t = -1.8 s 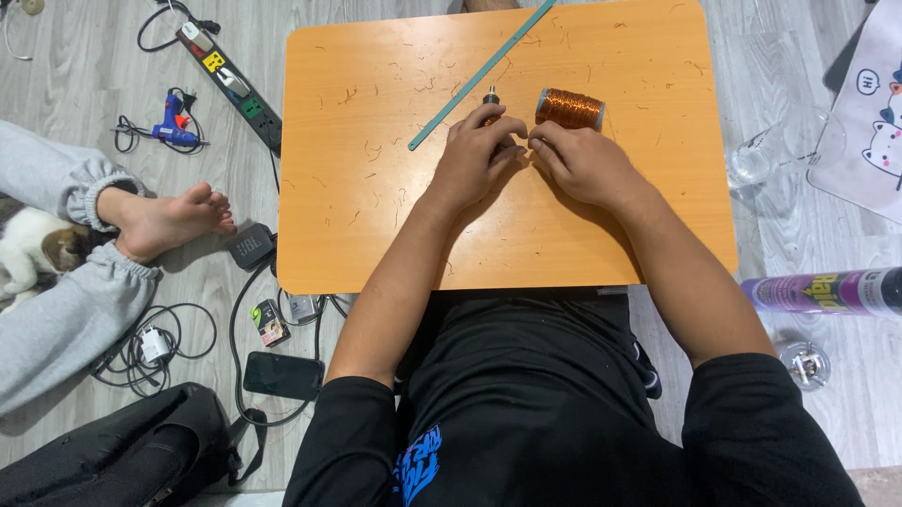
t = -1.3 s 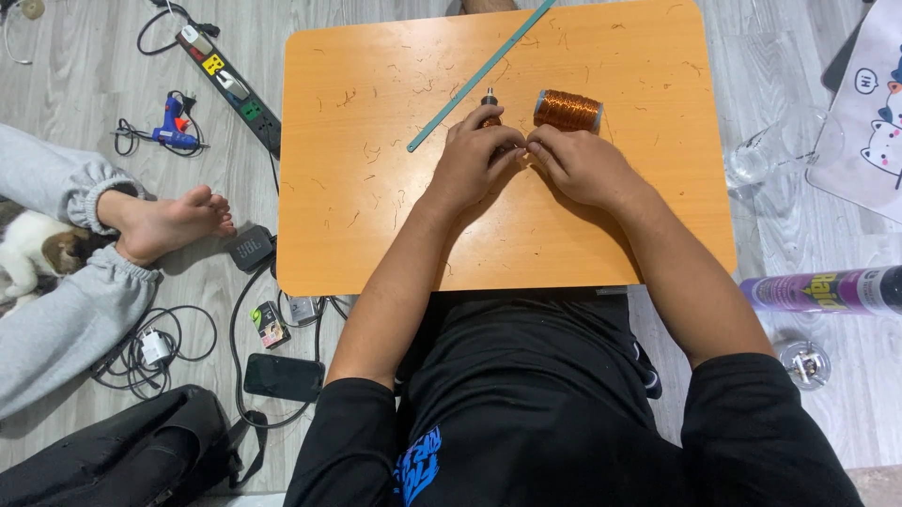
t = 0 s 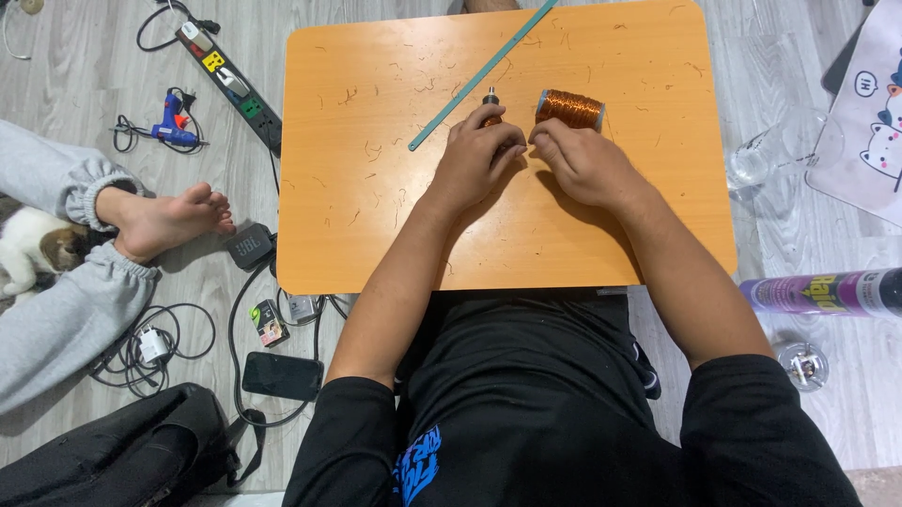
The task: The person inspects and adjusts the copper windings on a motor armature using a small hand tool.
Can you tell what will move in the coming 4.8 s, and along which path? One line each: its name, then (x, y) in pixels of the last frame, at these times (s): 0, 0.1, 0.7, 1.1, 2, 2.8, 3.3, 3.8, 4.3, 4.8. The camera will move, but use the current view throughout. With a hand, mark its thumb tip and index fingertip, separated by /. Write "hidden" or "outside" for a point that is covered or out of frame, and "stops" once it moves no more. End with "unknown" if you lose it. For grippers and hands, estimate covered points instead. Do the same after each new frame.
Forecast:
right hand: (538, 138)/(534, 139) (549, 129)/(539, 135) (532, 150)/(540, 154) (533, 152)/(542, 157) (531, 144)/(535, 146) (530, 143)/(530, 146) (530, 146)/(529, 144) (528, 148)/(528, 148) (527, 135)/(527, 132) (535, 141)/(529, 130)

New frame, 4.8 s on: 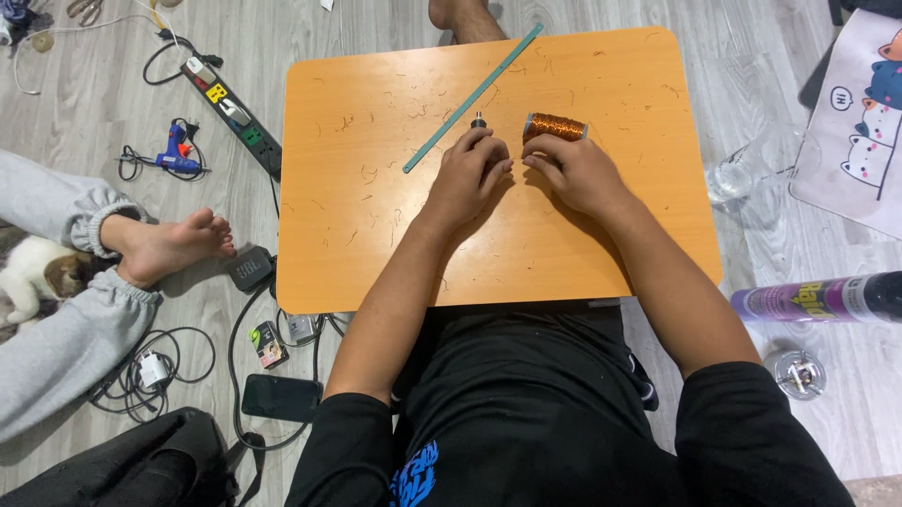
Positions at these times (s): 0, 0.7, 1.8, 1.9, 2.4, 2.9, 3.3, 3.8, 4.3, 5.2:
right hand: (528, 161)/(522, 151) (546, 157)/(543, 152) (525, 160)/(520, 156) (524, 161)/(519, 157) (524, 162)/(515, 154) (525, 163)/(524, 155) (527, 168)/(523, 156) (525, 160)/(520, 144) (523, 166)/(517, 155) (520, 169)/(520, 160)

